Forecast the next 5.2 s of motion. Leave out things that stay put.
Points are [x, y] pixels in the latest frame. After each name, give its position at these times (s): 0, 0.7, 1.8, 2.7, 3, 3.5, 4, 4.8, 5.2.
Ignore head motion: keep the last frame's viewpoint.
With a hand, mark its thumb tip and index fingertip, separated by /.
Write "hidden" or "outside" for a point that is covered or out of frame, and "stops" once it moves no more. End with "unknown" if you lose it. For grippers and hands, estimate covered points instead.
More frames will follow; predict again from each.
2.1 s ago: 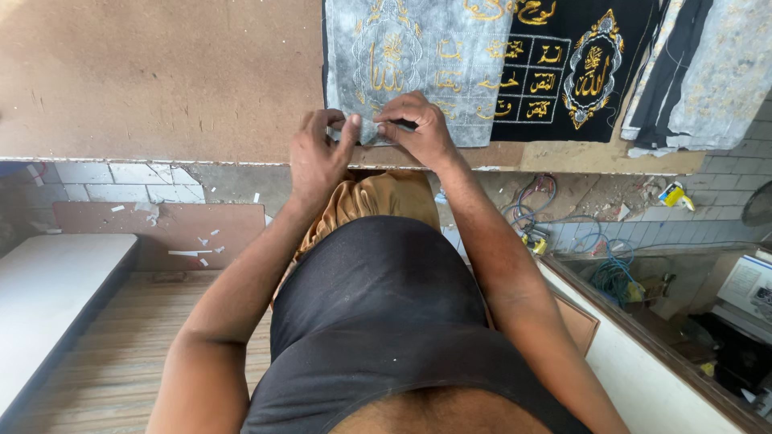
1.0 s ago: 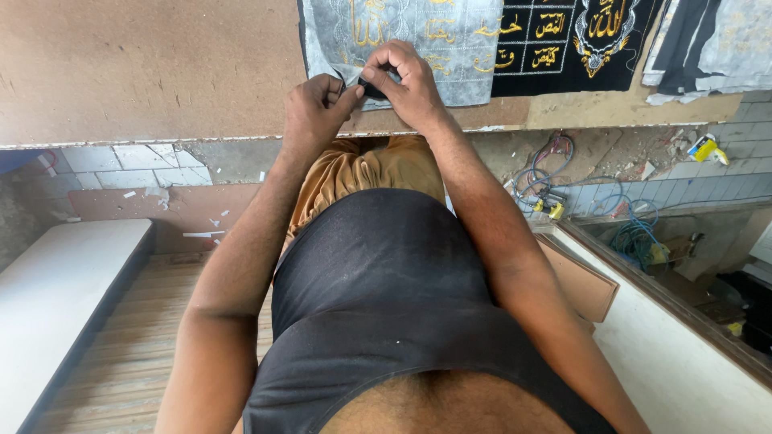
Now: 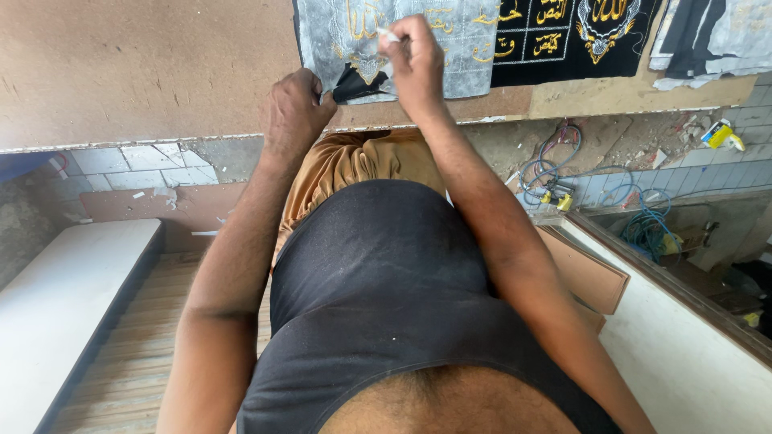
black cloth panel with gold embroidery: [392, 22] outside stops
torn white backing paper scrap: [388, 36] [413, 68] [431, 81] [416, 73] [412, 65] outside hidden hidden hidden
long crumpled white backing paper strip: hidden hidden hidden hidden hidden hidden hidden [324, 42] outside
left hand: [325, 98]/[316, 92] [396, 58]/outside [458, 39]/[447, 0] [461, 46]/outside [445, 31]/outside [431, 53]/[437, 20] [386, 97]/[371, 64] [392, 86]/[373, 62] [392, 81]/[363, 61]
right hand: [384, 31]/[390, 33] [427, 70]/[431, 70] [469, 85]/[484, 75] [493, 142]/[495, 144] [439, 80]/[456, 50] outside unknown

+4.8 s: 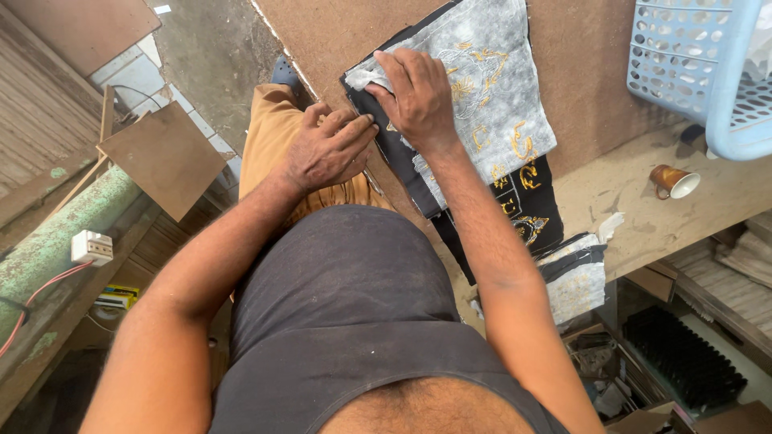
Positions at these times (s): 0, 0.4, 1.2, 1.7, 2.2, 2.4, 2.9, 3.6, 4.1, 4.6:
long crumpled white backing paper strip: [365, 77] [433, 30] [450, 32] [506, 31] [543, 69] [503, 60] [496, 59] [612, 153] [480, 67] [607, 179]
left hand: [366, 150]/[374, 126] [368, 147]/[369, 116] [374, 126]/[376, 103] [370, 127]/[378, 105] [421, 101]/[419, 74] [476, 98]/[483, 31] [468, 102]/[478, 30] [483, 111]/[482, 25] [464, 71]/[475, 28] [474, 90]/[487, 37]
right hand: [378, 80]/[388, 63] [433, 19]/[442, 16] [433, 42]/[464, 38] [505, 24]/[531, 21] [535, 65]/[541, 56] [486, 71]/[516, 45] [474, 68]/[498, 50] [572, 174]/[582, 159] [456, 91]/[475, 96] [590, 175]/[597, 172]

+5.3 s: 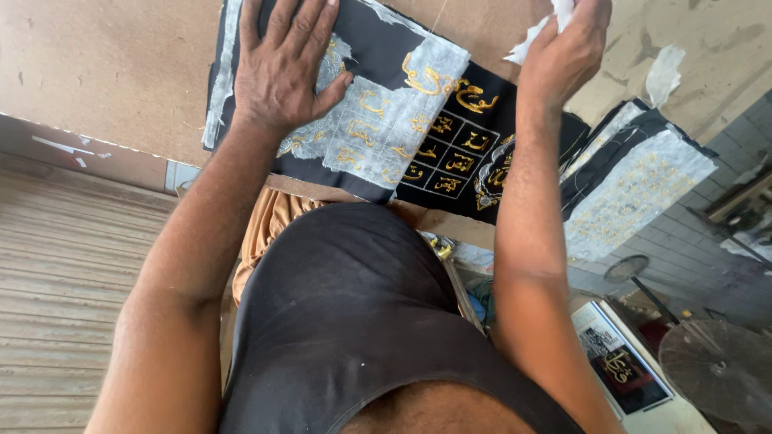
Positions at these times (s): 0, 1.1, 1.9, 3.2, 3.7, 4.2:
long crumpled white backing paper strip: [545, 24] [464, 66] [418, 46] hidden hidden hidden
left hand: [348, 72]/[326, 1] [363, 90]/[325, 4] [358, 102]/[313, 10] [355, 88]/[312, 7] [349, 96]/[323, 13] [352, 91]/[324, 8]
right hand: [548, 17]/outside [487, 93]/[495, 57] [428, 73]/[420, 63] [702, 83]/[751, 70] [366, 32]/outside [488, 14]/outside

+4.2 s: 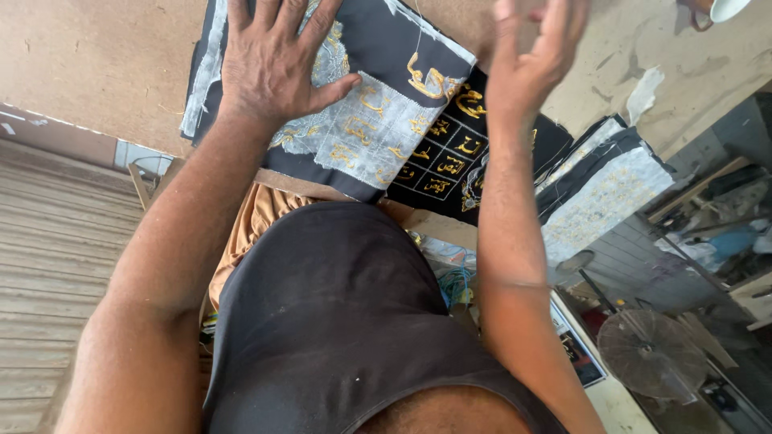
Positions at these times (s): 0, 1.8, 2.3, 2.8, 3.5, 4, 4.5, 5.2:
black cloth panel with gold embroidery: [338, 70] [338, 70] [338, 70] [338, 70] [338, 53] [353, 65] [482, 140] [488, 161]
left hand: [357, 82]/outside [355, 71]/[349, 17] [371, 155]/[397, 99] [71, 117]/[0, 17] [102, 119]/[113, 94] [322, 169]/[337, 120] [391, 147]/[406, 98] [373, 158]/[385, 104]
right hand: [504, 15]/[527, 2] [383, 199]/[401, 187] [329, 274]/[330, 255] [216, 171]/[229, 143] [254, 131]/[260, 128] [324, 189]/[361, 139] [545, 199]/[544, 191] [472, 209]/[520, 191]

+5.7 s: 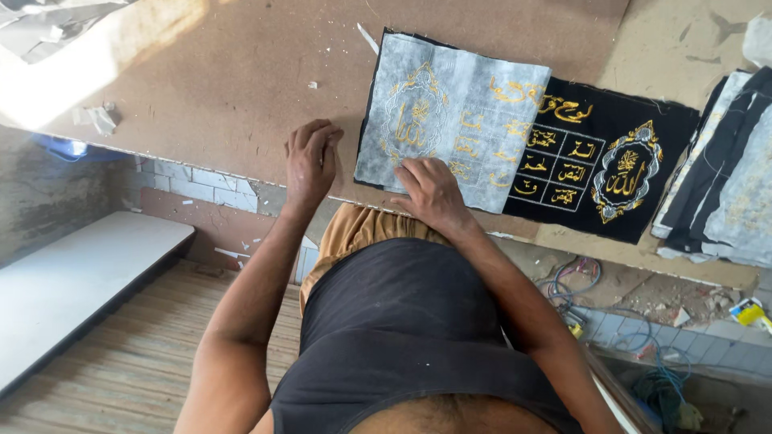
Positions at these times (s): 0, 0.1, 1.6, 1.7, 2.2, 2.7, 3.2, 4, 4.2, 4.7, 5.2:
torn white backing paper scrap: hidden hidden [408, 146] [421, 146] [428, 180] [457, 162] [490, 180] [489, 198] [445, 191] [536, 231] [436, 193]
left hand: [333, 146]/[337, 133] [326, 152]/[331, 139] [386, 171]/[372, 180] [384, 171]/[373, 179] [422, 162]/[425, 121] [442, 177]/[437, 119] [448, 179]/[443, 120] [473, 172]/[472, 128] [472, 172]/[483, 131] stops
right hand: [395, 203]/[403, 172] [392, 193]/[397, 174] [418, 152]/[420, 148] [436, 147]/[438, 143] [419, 183]/[442, 169] [469, 172]/[476, 171] [488, 187]/[511, 180] [489, 208]/[501, 201] [471, 194]/[469, 187] [560, 226]/[561, 225] [469, 205]/[466, 200]

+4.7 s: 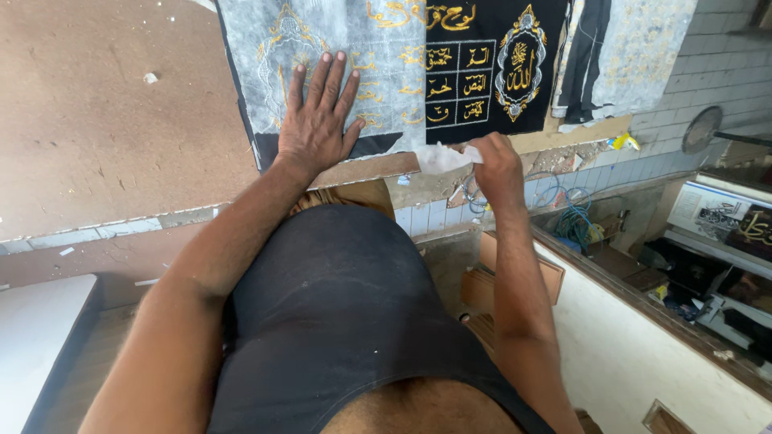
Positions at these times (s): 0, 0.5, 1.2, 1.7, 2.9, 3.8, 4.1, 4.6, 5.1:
torn white backing paper scrap: [446, 158] [332, 158] [337, 164] [347, 146] [401, 132] [412, 185] [416, 204] [310, 147] [239, 113]
left hand: [361, 120]/[352, 70] [362, 119]/[355, 68] [365, 117]/[356, 67] [364, 118]/[357, 66] [386, 148]/[400, 81] [406, 119]/[416, 79] [392, 134]/[398, 94] [264, 172]/[251, 150] [270, 155]/[249, 136]
right hand: [467, 145]/[467, 144] [371, 157]/[367, 153] [375, 148]/[371, 149] [380, 145]/[377, 145] [427, 130]/[429, 131] [415, 204]/[417, 195] [434, 221]/[441, 222] [306, 152]/[297, 137] [214, 101]/[226, 92]

